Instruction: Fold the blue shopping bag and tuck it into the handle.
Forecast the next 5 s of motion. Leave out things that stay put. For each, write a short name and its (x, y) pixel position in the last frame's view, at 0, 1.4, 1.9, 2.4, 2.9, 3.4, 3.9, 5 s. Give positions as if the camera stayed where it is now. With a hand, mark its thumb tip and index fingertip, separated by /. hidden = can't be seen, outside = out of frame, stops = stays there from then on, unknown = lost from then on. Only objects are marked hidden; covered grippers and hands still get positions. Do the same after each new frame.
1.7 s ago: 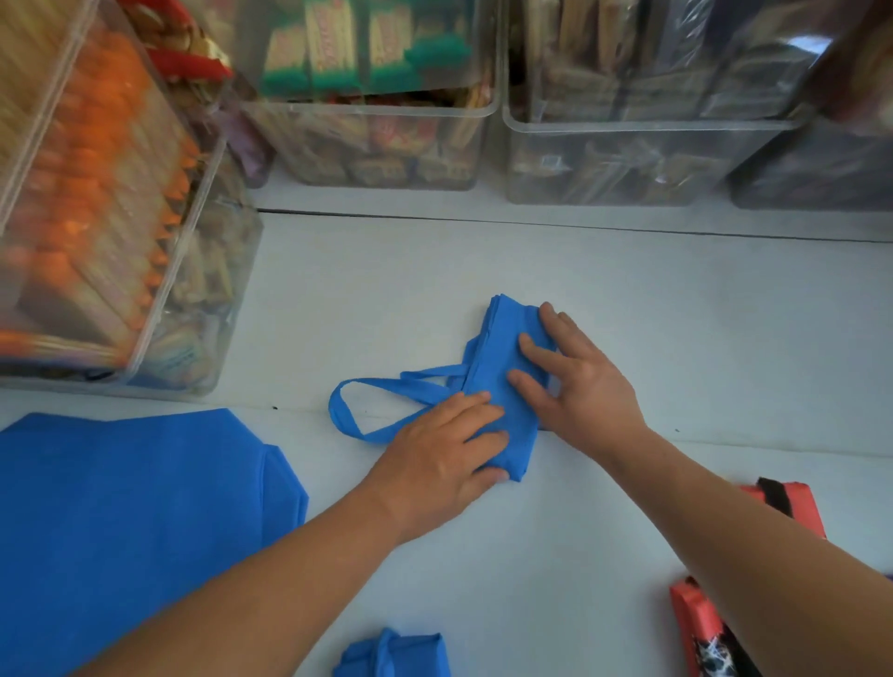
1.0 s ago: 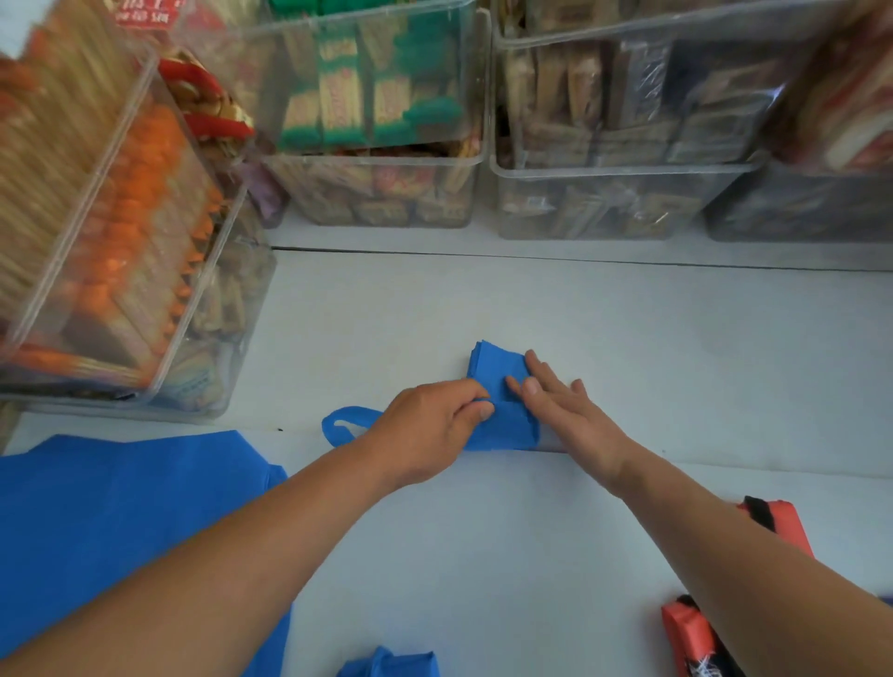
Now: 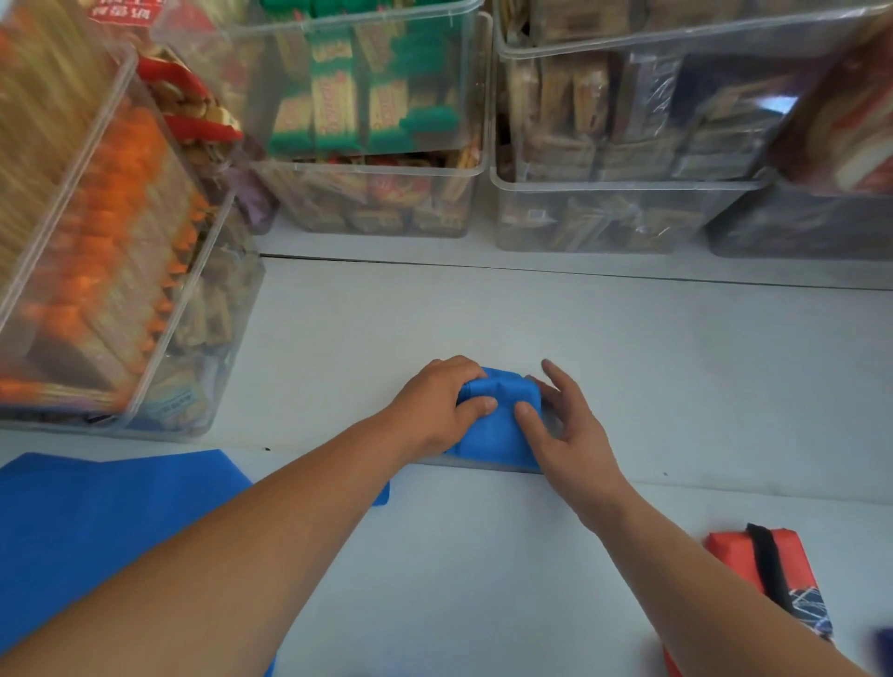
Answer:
blue shopping bag: (495, 417) outside hidden hidden outside outside outside (474, 604)
left hand: (491, 400)/(483, 395) outside unknown
right hand: (519, 405)/(529, 373) outside/(632, 665) unknown

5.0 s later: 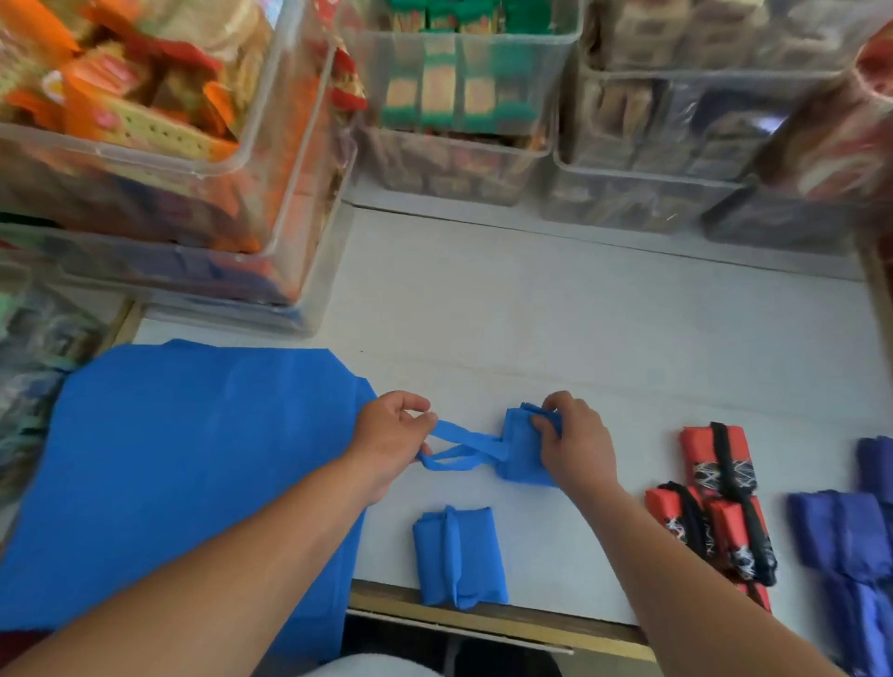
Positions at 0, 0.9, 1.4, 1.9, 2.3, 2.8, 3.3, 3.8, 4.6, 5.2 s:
blue shopping bag: (527, 447) (511, 436) (508, 426) (512, 423) (507, 422) (507, 418) (523, 432) (562, 457) (730, 557) (720, 528)
left hand: (432, 415)/(429, 409) (390, 452)/(415, 444) (424, 451)/(414, 439) (460, 384)/(456, 395) (463, 388)/(451, 405) (461, 388)/(454, 407) (467, 392)/(454, 413) (481, 417)/(468, 436) (683, 504)/(732, 491) (641, 509)/(636, 506)
right hand: (543, 420)/(545, 414) (515, 406)/(512, 387) (511, 395)/(508, 376) (511, 394)/(508, 377) (471, 423)/(504, 371) (486, 417)/(502, 377) (514, 408)/(566, 408) (561, 472)/(577, 443) (711, 574)/(751, 545) (732, 518)/(761, 480)

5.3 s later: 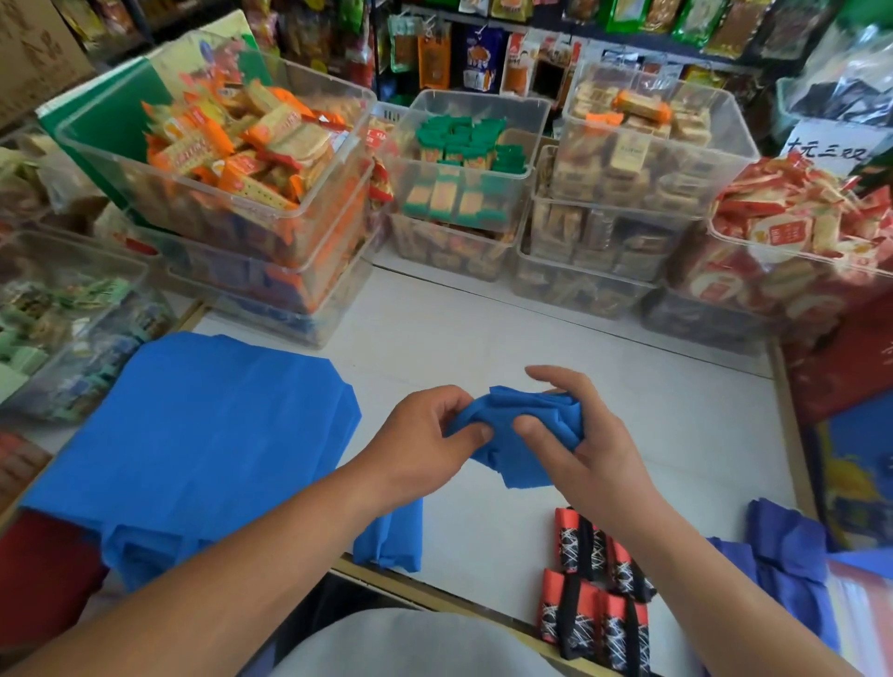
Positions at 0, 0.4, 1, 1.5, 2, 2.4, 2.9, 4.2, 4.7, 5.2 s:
blue shopping bag: (522, 437) (514, 461) (519, 480) (501, 477) (499, 465) (510, 474) (517, 441) (458, 433) (412, 430) (409, 408)
left hand: (485, 425)/(482, 429) (491, 416)/(479, 427) (481, 431)/(493, 429) (487, 424)/(491, 419) (468, 413)/(475, 412) (499, 431)/(512, 430) (505, 414)/(490, 377) (428, 409)/(453, 389) (398, 386)/(409, 374) (381, 366)/(387, 362)
right hand: (521, 422)/(530, 391) (516, 440)/(522, 430) (509, 436)/(542, 391) (492, 426)/(501, 376) (500, 435)/(497, 416) (494, 456)/(488, 444) (490, 450)/(504, 412) (455, 428)/(445, 403) (416, 421)/(405, 400) (405, 411)/(402, 383)

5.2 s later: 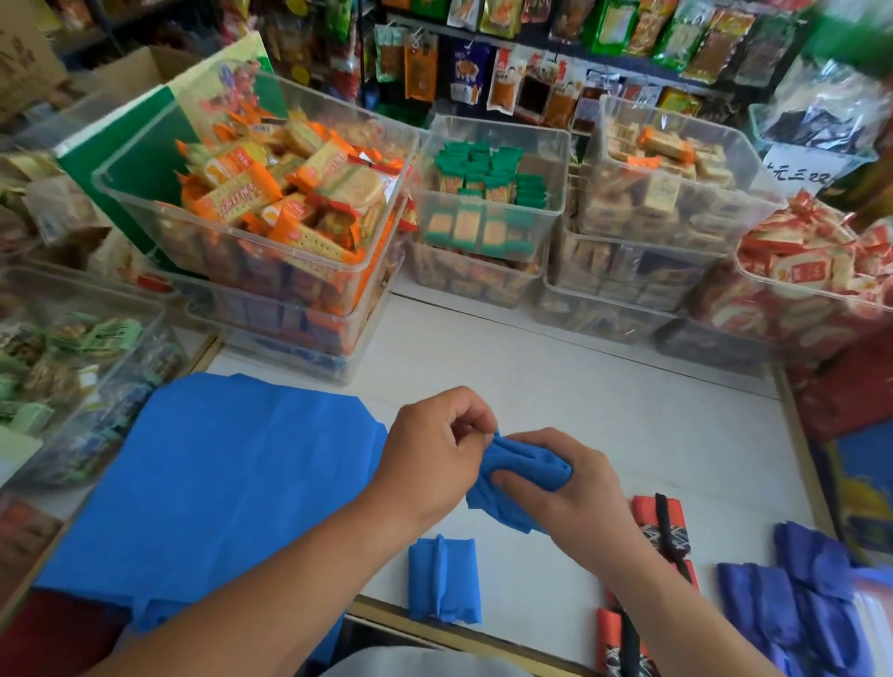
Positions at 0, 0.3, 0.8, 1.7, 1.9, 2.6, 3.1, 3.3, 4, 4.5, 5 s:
blue shopping bag: (513, 480) (516, 475) (527, 471) (517, 485) (511, 499) (516, 487) (517, 476) (521, 486) (521, 503) (525, 469) (536, 490)
left hand: (476, 434)/(491, 434) (485, 437)/(509, 435) (510, 449)/(506, 403) (497, 450)/(493, 410) (499, 473)/(499, 447) (476, 492)/(484, 450) (498, 495)/(495, 468) (503, 487)/(499, 477) (487, 477)/(486, 454) (494, 459)/(485, 431) (511, 486)/(510, 461)
right hand: (504, 480)/(502, 452) (499, 466)/(513, 441) (518, 455)/(537, 425) (520, 465)/(516, 449) (518, 485)/(518, 461) (538, 465)/(545, 432) (520, 485)/(539, 434) (527, 476)/(541, 436) (520, 493)/(521, 493) (537, 482)/(554, 428) (530, 507)/(558, 450)

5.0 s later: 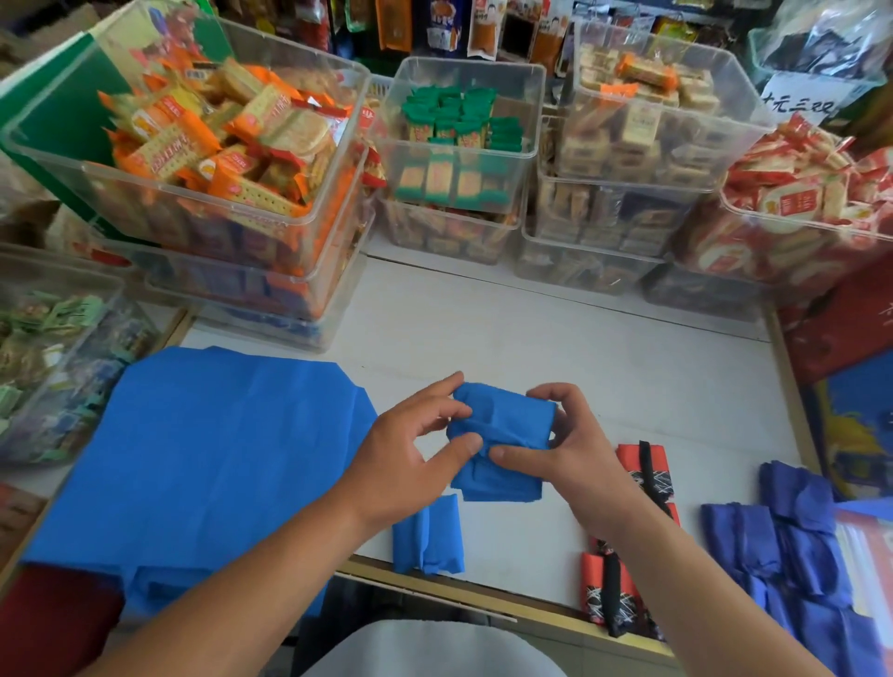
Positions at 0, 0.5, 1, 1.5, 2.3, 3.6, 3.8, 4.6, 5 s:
blue shopping bag: (500, 440) (508, 441) (505, 451) (504, 454) (494, 448) (439, 422) (442, 432) (468, 450) (453, 470)
left hand: (473, 437)/(473, 412) (474, 443)/(476, 418) (461, 421)/(473, 422) (462, 432)/(471, 417) (457, 429)/(475, 411) (418, 408)/(427, 408) (417, 413)/(428, 417) (455, 522)/(444, 511) (389, 507)/(385, 505)
right hand: (493, 456)/(524, 399) (497, 439)/(517, 394) (504, 435)/(513, 401) (511, 425)/(508, 407) (506, 406)/(510, 369) (450, 427)/(447, 425) (451, 451)/(454, 441) (463, 484)/(475, 435) (461, 497)/(476, 442)

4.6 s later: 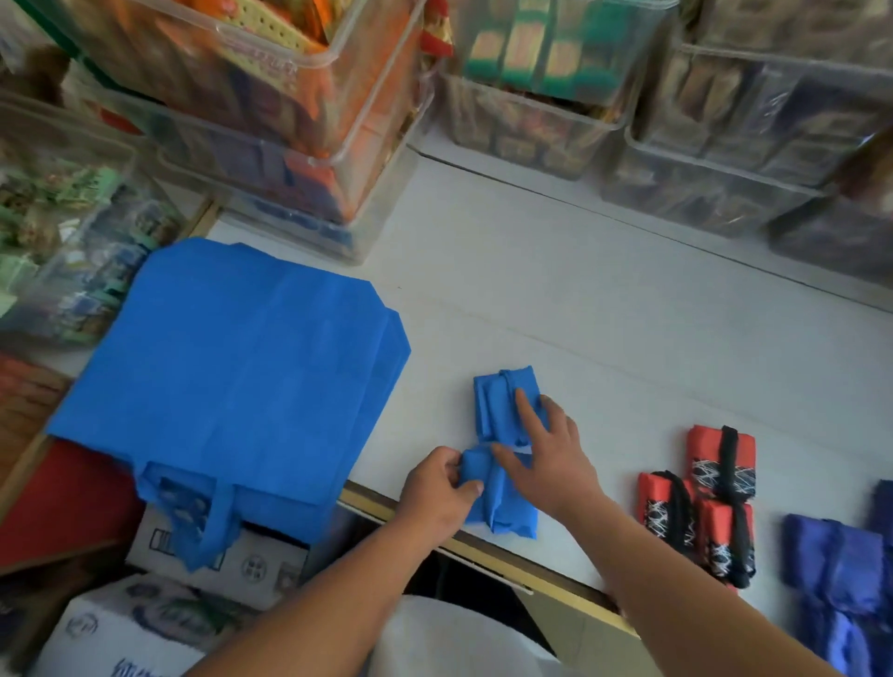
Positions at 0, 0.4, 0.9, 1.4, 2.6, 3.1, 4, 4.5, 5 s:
blue shopping bag: (507, 405) (486, 423) stops
blue shopping bag: (240, 370) (240, 370) (240, 370) (225, 371) (340, 432) (540, 293) (516, 327) (514, 278) (530, 278)
left hand: (479, 481)/(468, 467) (406, 455)/(402, 451) (318, 476)/(297, 460) (315, 491)/(305, 487) (388, 333)/(383, 324) (353, 186)/(358, 174) (424, 381)/(431, 329) (418, 286)/(407, 297) (441, 243)/(435, 202)
right hand: (494, 443)/(518, 389) (490, 458)/(518, 398) (447, 454)/(492, 407) (418, 460)/(441, 427) (505, 336)/(503, 346) (798, 193)/(771, 213) (516, 359)/(527, 335) (510, 365)/(515, 339) (629, 307)/(632, 324)

